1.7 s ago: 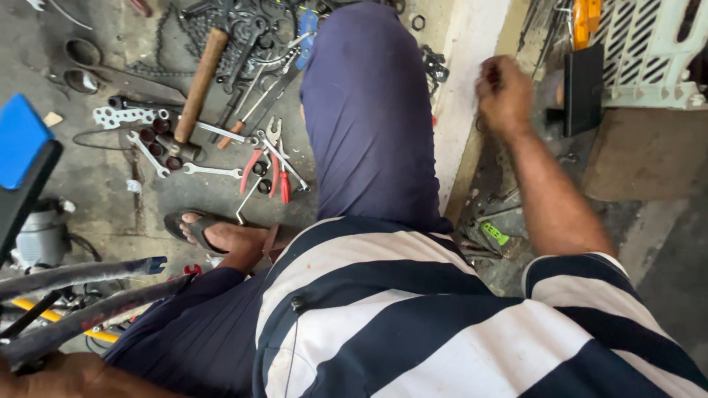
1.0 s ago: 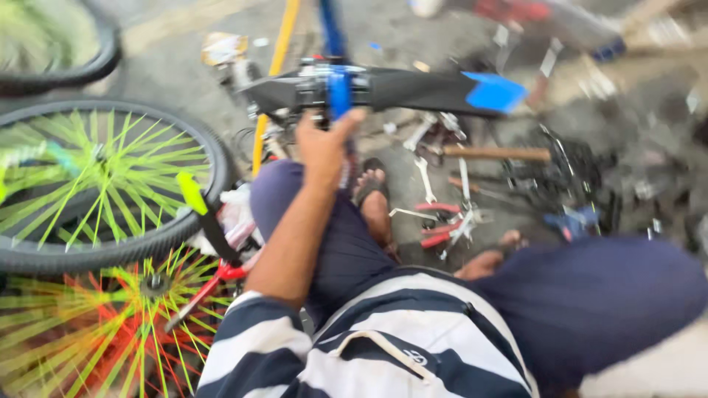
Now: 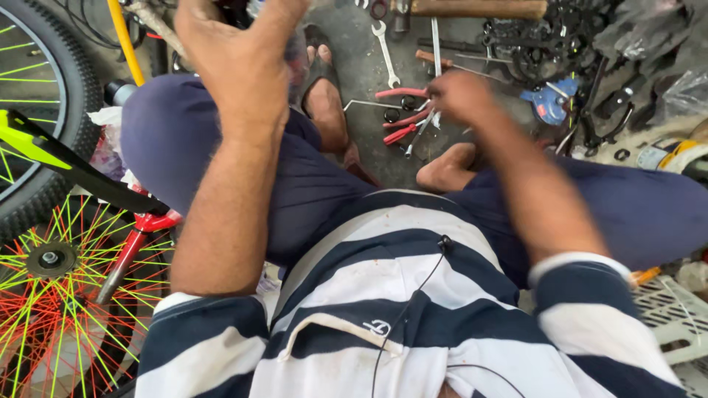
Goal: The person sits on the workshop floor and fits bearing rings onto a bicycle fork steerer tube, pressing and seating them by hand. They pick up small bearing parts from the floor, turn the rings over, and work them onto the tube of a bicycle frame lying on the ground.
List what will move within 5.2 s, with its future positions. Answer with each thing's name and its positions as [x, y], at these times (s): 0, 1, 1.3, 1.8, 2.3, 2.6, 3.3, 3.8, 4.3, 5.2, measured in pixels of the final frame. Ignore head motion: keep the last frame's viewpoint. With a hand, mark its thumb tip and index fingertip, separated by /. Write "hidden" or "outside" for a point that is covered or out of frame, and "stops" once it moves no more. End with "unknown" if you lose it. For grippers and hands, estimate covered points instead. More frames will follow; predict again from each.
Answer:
blue bicycle fork with black mudguard: [260, 9] outside outside outside outside outside outside outside outside outside
left hand: outside [373, 30]/outside [383, 36]/outside [388, 35]/outside [373, 3]/outside outside outside outside outside outside
right hand: [431, 103]/[433, 83] outside outside outside outside outside unknown

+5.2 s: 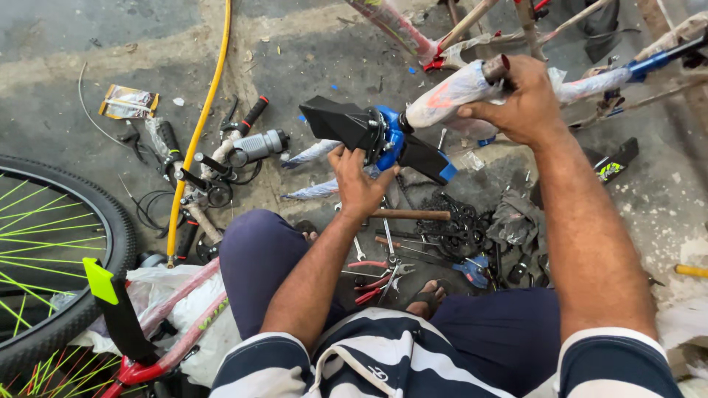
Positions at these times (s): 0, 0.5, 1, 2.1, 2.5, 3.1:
blue bicycle fork with black mudguard: [388, 137] [389, 145] [396, 148] [363, 150] [348, 155] [346, 155]
plastic-wrapped blue bicycle frame: [570, 91] [566, 98] [562, 93] [479, 112] [507, 103] [512, 106]
black bearing ring: [405, 122] [405, 132] [410, 139] hidden hidden hidden
left hand: [395, 171]/[373, 145] [396, 178]/[373, 159] [406, 172]/[369, 155] [376, 167]/[349, 157] [368, 174]/[321, 173] [410, 139]/[393, 101]
right hand: [460, 117]/[483, 83] [453, 133]/[481, 100] [463, 129]/[486, 101] [425, 149]/[439, 120] [382, 143]/[413, 103] [403, 131]/[405, 121]

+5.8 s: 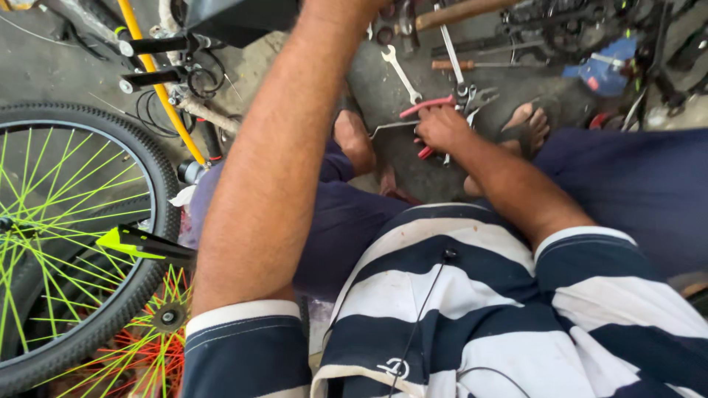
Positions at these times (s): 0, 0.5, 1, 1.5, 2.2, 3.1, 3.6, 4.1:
dark bearing cup ring: hidden [408, 64] [415, 39] [456, 28] outside outside outside outside
right hand: [420, 134]/[424, 133] [409, 81]/[409, 72] [420, 62]/[429, 49] [464, 63]/outside outside outside outside outside

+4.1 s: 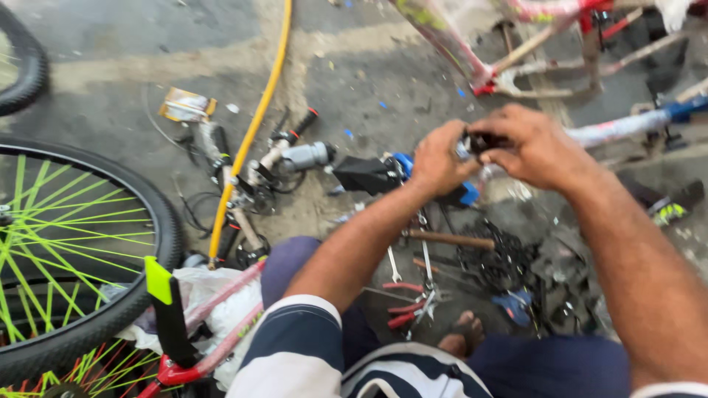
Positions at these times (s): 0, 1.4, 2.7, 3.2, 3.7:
blue bicycle fork with black mudguard: [403, 171] [407, 178] hidden [411, 201] [419, 198]
plastic-wrapped blue bicycle frame: [592, 135] [594, 146] hidden [504, 156] [567, 153]
right hand: [484, 159]/[473, 128] [482, 170]/[476, 144] outside outside outside

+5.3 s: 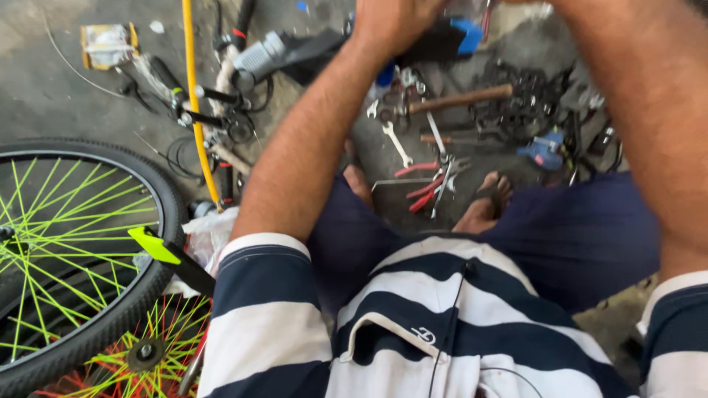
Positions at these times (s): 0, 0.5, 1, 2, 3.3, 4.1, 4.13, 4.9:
blue bicycle fork with black mudguard: hidden hidden hidden [397, 68] [396, 57] [364, 28] stops
dark threaded headset ring: hidden hidden hidden hidden [655, 158] outside outside outside

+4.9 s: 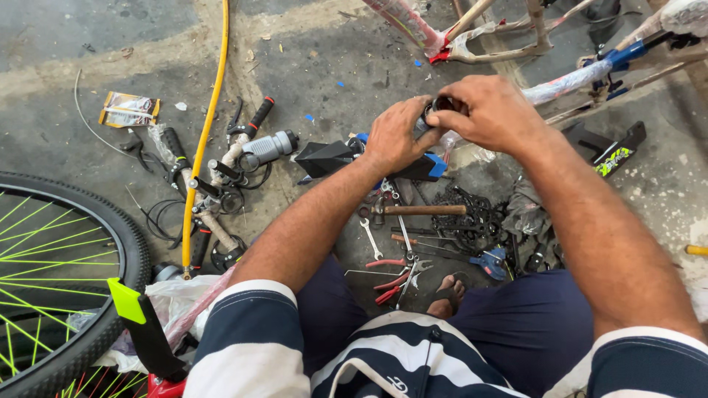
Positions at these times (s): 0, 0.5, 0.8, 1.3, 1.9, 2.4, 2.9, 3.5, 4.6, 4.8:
right hand: [434, 124]/[440, 96] [442, 131]/[438, 95] [434, 122]/[448, 100] [436, 128]/[442, 97] [444, 133]/[431, 94] [439, 130]/[440, 91] [442, 130]/[437, 93] [437, 125]/[443, 88] [438, 124]/[443, 85] [444, 115]/[446, 80]

